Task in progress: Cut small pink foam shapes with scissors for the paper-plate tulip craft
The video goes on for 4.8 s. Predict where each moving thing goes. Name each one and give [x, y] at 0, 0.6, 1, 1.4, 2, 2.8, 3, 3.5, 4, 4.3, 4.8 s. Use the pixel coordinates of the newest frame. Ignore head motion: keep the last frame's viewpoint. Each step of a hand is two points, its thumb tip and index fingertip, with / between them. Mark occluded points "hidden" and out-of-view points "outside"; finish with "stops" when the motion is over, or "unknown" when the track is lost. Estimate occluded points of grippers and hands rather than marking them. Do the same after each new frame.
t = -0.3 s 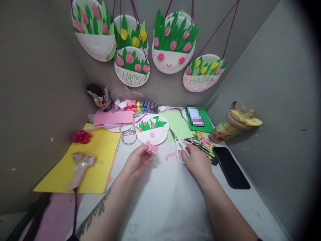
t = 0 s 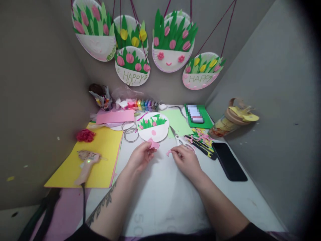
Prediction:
white-handled scissors: [180, 141] [180, 141] [180, 141] [180, 141] [179, 143] [172, 146] [162, 154] [158, 158] stops
pink foam petal piece: [153, 145] [138, 140] [138, 139] [153, 145] [156, 147] [148, 139] [144, 140] [145, 142] stops
small pink foam rectangle: hidden [152, 145] [174, 124] [176, 128] stops
left hand: [152, 143]/[151, 143] [141, 139]/[139, 140] [140, 138]/[139, 141] [154, 148]/[152, 150] [156, 148]/[154, 148] [149, 139]/[148, 140] [145, 139]/[144, 141] [145, 140]/[145, 143] [147, 140]/[147, 146] stops
right hand: [175, 152]/[171, 153] [155, 146]/[156, 144] [173, 126]/[173, 127] [161, 147]/[161, 144] [181, 147]/[184, 146] [168, 158]/[171, 156] [162, 171]/[164, 165] [159, 175]/[159, 169] [156, 173]/[157, 170] [156, 172]/[158, 171] [156, 170]/[157, 169]

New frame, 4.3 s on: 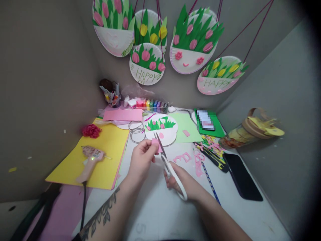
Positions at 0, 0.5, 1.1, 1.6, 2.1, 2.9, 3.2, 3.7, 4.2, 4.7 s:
right hand: [164, 179]/[166, 177] [165, 177]/[165, 175] [165, 179]/[166, 175] [169, 180]/[167, 177] [169, 181]/[167, 177] [171, 180]/[170, 176] [171, 181]/[171, 176] stops

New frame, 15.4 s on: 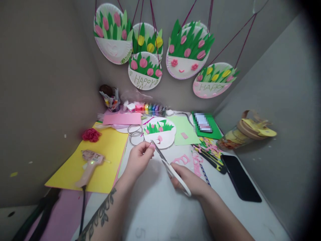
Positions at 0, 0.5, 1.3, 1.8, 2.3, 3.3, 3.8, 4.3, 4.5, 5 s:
white-handled scissors: [168, 165] [170, 163] [169, 170] [169, 179] [168, 176] [174, 166] [199, 161] [183, 162] [171, 167] [168, 169]
pink foam petal piece: [151, 147] [148, 144] [155, 146] [170, 165] [161, 151] [141, 142] [147, 142] [150, 145] [154, 148] [157, 152]
left hand: [154, 146]/[152, 154] [151, 143]/[148, 148] [153, 146]/[152, 144] [166, 159]/[167, 152] [165, 152]/[162, 153] [142, 140]/[139, 143] [151, 143]/[148, 144] [154, 145]/[153, 146] [156, 146]/[155, 149] [158, 150]/[158, 153]
right hand: [172, 183]/[172, 178] [172, 181]/[176, 177] [182, 180]/[177, 168] [171, 165]/[174, 169] [175, 176]/[173, 172] [178, 180]/[180, 175] [212, 176]/[180, 164] [186, 176]/[175, 171] [171, 186]/[170, 182] [173, 191]/[168, 184]

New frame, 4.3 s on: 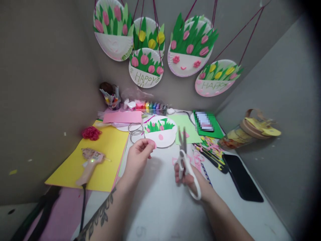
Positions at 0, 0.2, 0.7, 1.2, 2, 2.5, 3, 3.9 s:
white-handled scissors: [185, 161] [172, 166] [169, 168] [169, 167] [173, 160] [176, 176] stops
pink foam petal piece: [151, 143] [155, 147] [158, 151] [159, 150] [155, 143] [169, 157] [179, 162] [181, 163]
left hand: [155, 143]/[154, 145] [157, 144]/[156, 147] [159, 148]/[159, 151] [159, 148]/[159, 152] [156, 143]/[153, 138] [168, 155]/[168, 149] [178, 163]/[177, 160] [181, 165]/[179, 165]
right hand: [187, 175]/[176, 170] [172, 185]/[171, 180] [174, 190]/[169, 183] [172, 187]/[170, 183] [178, 172]/[179, 167] [180, 170]/[174, 163] [184, 164]/[181, 165] [184, 163]/[184, 163]

